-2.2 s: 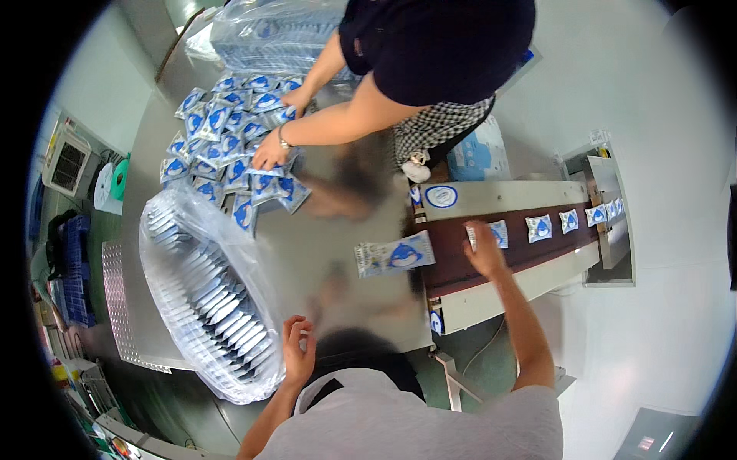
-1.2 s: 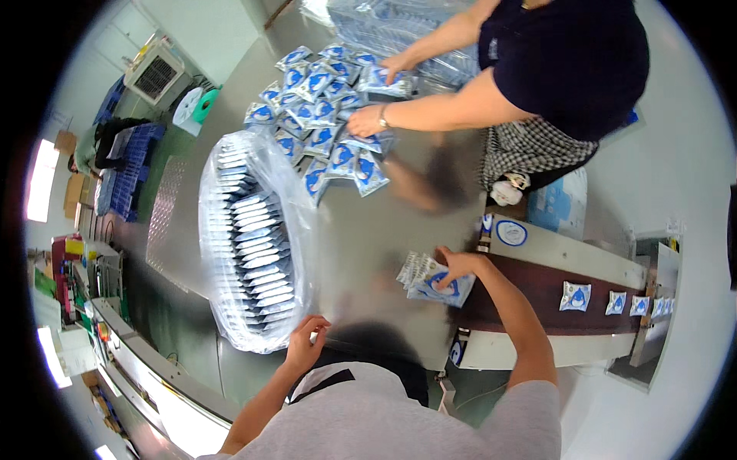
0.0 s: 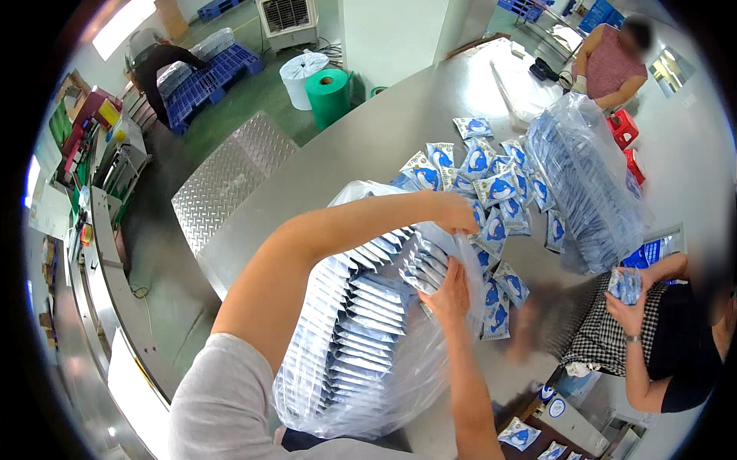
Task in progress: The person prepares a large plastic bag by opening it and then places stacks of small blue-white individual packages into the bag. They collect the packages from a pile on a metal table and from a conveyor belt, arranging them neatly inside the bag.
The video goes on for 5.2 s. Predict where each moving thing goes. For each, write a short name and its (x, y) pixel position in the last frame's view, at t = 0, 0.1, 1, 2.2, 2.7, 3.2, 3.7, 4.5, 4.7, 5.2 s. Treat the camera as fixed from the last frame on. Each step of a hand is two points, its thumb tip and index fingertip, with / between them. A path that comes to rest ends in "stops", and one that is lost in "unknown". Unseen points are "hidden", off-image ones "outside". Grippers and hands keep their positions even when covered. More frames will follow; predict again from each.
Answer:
large clear plastic bag of packets: (363, 316) (364, 313) (361, 316) (348, 308) (341, 319) (355, 320) (355, 320) (363, 316) (374, 313) (363, 303)
stack of blue-white packets: (428, 267) (420, 271) (388, 269) hidden hidden hidden hidden hidden hidden hidden
stack of blue-white packets: hidden hidden (497, 414) (497, 414) (497, 414) (497, 414) (465, 423) (449, 230) (435, 246) (410, 229)
left hand: (454, 232)/(465, 230) (451, 224)/(468, 215) (333, 243)/(322, 216) (404, 299)/(414, 278) (392, 253)/(390, 249) (345, 341)/(354, 326) (313, 368)/(324, 362) (431, 209)/(440, 203) (439, 213)/(443, 205) (337, 196)/(339, 177)
right hand: (418, 289)/(447, 255) (418, 291)/(435, 254) (408, 273)/(424, 251) (422, 277)/(416, 276) (490, 286)/(493, 283) (529, 428)/(528, 408) (458, 443)/(486, 414) (414, 257)/(454, 234) (431, 263)/(456, 236) (412, 255)/(421, 216)

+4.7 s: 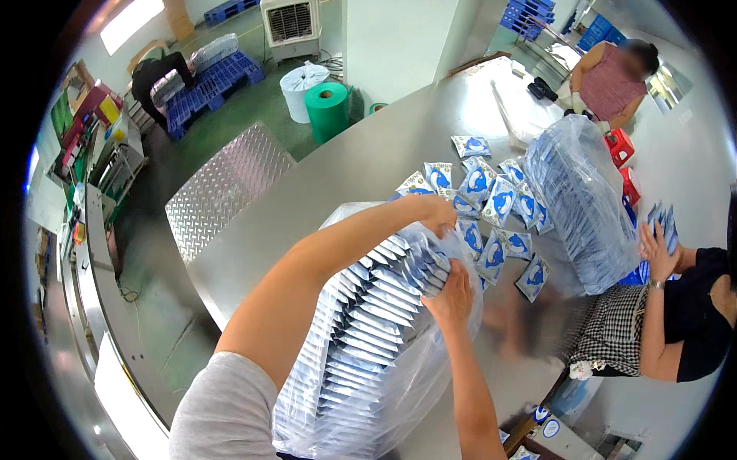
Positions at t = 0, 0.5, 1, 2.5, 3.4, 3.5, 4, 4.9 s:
large clear plastic bag of packets: (366, 333) (356, 323) (357, 328) (367, 364) (349, 338) (349, 340) (342, 357) (330, 376)
stack of blue-white packets: (431, 270) (406, 252) (390, 250) hidden hidden hidden hidden hidden
stack of blue-white packets: hidden hidden hidden (491, 435) (451, 450) (451, 450) (344, 412) (282, 434)
left hand: (436, 236)/(440, 229) (333, 216)/(336, 196) (325, 223)/(335, 222) (350, 449)/(350, 435) (278, 413)/(266, 405) (269, 413)/(263, 407) (267, 445)/(268, 443) outside/(234, 453)
right hand: (426, 287)/(452, 261) (406, 278)/(417, 240) (378, 272)/(404, 232) (538, 455)/(545, 444) (438, 458)/(464, 435) (439, 458)/(463, 434) (333, 419)/(358, 399) (277, 459)/(277, 424)

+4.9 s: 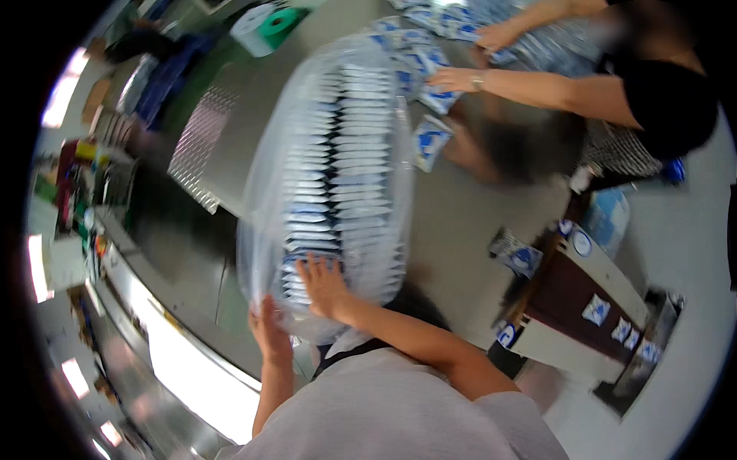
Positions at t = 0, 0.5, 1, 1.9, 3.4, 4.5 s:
large clear plastic bag of packets: (332, 190) (327, 186) (365, 192) (365, 192) (324, 192) (351, 186)
stack of blue-white packets: (311, 274) (301, 262) hidden hidden hidden hidden
stack of blue-white packets: (516, 253) (516, 253) (516, 253) (516, 253) (295, 244) (317, 241)
left hand: (268, 298)/(265, 295) (251, 292)/(242, 287) (316, 295)/(294, 279) (358, 311)/(362, 309) (250, 245)/(244, 237) (317, 274)/(330, 270)
right hand: (312, 303)/(302, 260) (543, 279)/(544, 268) (593, 325)/(594, 324) (585, 278)/(590, 263) (322, 257)/(298, 225) (303, 274)/(300, 231)

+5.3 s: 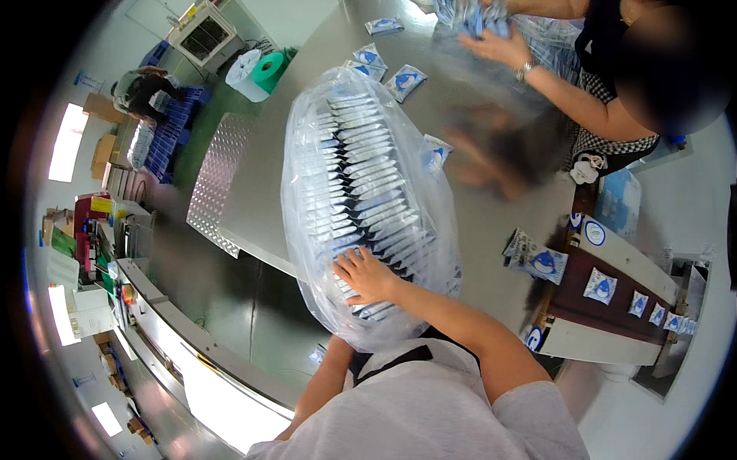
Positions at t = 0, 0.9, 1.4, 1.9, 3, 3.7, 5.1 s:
large clear plastic bag of packets: (366, 209) (365, 213) (351, 211) (358, 213) stops
stack of blue-white packets: (537, 258) (537, 258) (511, 270) (470, 203) hidden hidden hidden
stack of blue-white packets: hidden hidden hidden hidden (533, 265) (533, 265) (515, 280)
left hand: (355, 295)/(366, 289) (342, 261)/(337, 254) (309, 266)/(288, 257) (313, 262)/(297, 254) (328, 236)/(320, 225) (319, 238)/(308, 221) (525, 291)/(513, 277)
right hand: (349, 302)/(336, 263) (597, 295)/(602, 280) (513, 285)/(519, 252) (462, 244)/(486, 194) (384, 252)/(380, 247) (610, 312)/(612, 305) (512, 293)/(524, 261)

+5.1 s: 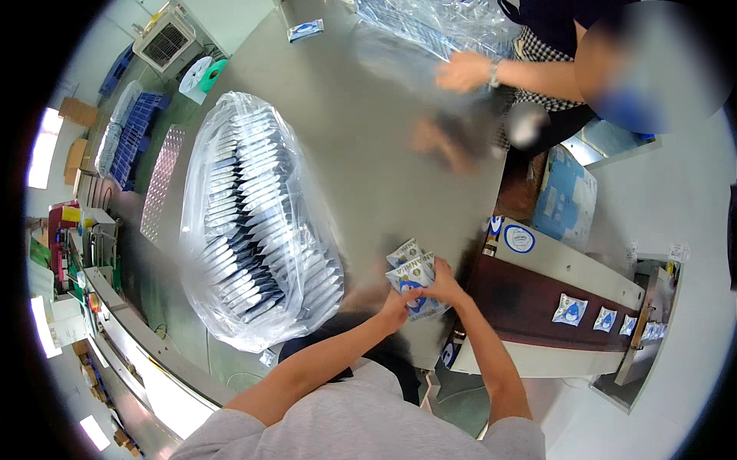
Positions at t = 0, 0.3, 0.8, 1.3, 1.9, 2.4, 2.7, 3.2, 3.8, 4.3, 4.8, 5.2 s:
large clear plastic bag of packets: (259, 224) (259, 224) (259, 224) (256, 216) (259, 217) (255, 225) (257, 224) (256, 222) (248, 223) (245, 222) (227, 218) (247, 214)
stack of blue-white packets: (415, 279) (402, 289) (393, 269) (212, 210) (218, 218) hidden hidden hidden hidden hidden hidden hidden
stack of blue-white packets: hidden hidden hidden hidden (438, 267) (438, 267) (438, 267) (438, 267) (420, 281) (367, 207) (206, 192) hidden
left hand: (421, 291)/(415, 276) (407, 314)/(378, 261) (252, 264)/(244, 244) (180, 215)/(178, 210) (219, 210)/(216, 201) (216, 211)/(210, 197) (216, 220)/(208, 203) (221, 221)/(213, 206) (222, 229)/(212, 211) (195, 190)/(180, 167) (169, 190)/(167, 178) (217, 182)/(216, 164)
right hand: (414, 293)/(431, 259) (395, 310)/(406, 271) (392, 283)/(418, 250) (234, 219)/(211, 187) (230, 253)/(221, 234) (531, 303)/(532, 292) (578, 314)/(579, 295) (529, 308)/(532, 290) (422, 299)/(433, 253) (356, 240)/(404, 193) (205, 216)/(198, 180) (223, 222)/(218, 189)

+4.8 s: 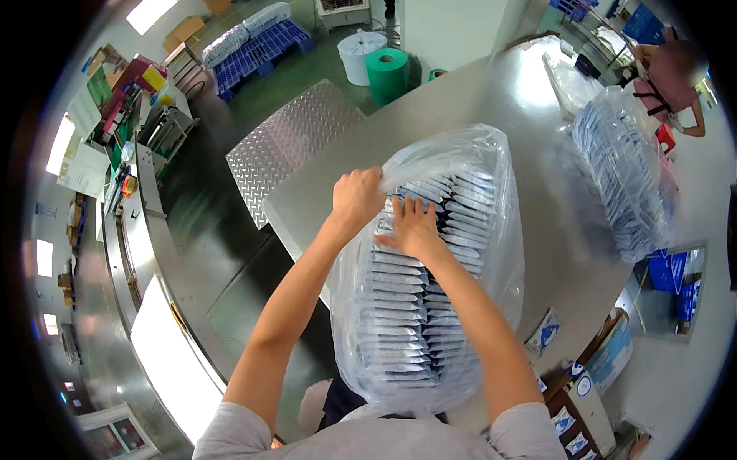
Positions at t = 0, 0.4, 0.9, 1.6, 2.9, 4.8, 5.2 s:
large clear plastic bag of packets: (428, 270) (428, 266) (425, 275) (422, 270) (432, 270) (420, 258) (416, 255)
stack of blue-white packets: hidden (532, 380) (532, 380) (532, 380) (556, 310) hidden hidden
blue-white whale packet: hidden hidden hidden hidden hidden (588, 450) (569, 434)
left hand: (377, 194)/(379, 176) (422, 218)/(429, 198) (403, 237)/(406, 212) (380, 273)/(380, 248) (431, 177)/(429, 145) (374, 370)/(379, 356) (387, 385)/(391, 385)
right hand: (381, 237)/(397, 197) (408, 262)/(425, 230) (548, 421)/(560, 412) (552, 412)/(561, 399) (544, 308)/(573, 300) (588, 427)/(589, 422) (566, 440)/(578, 428)

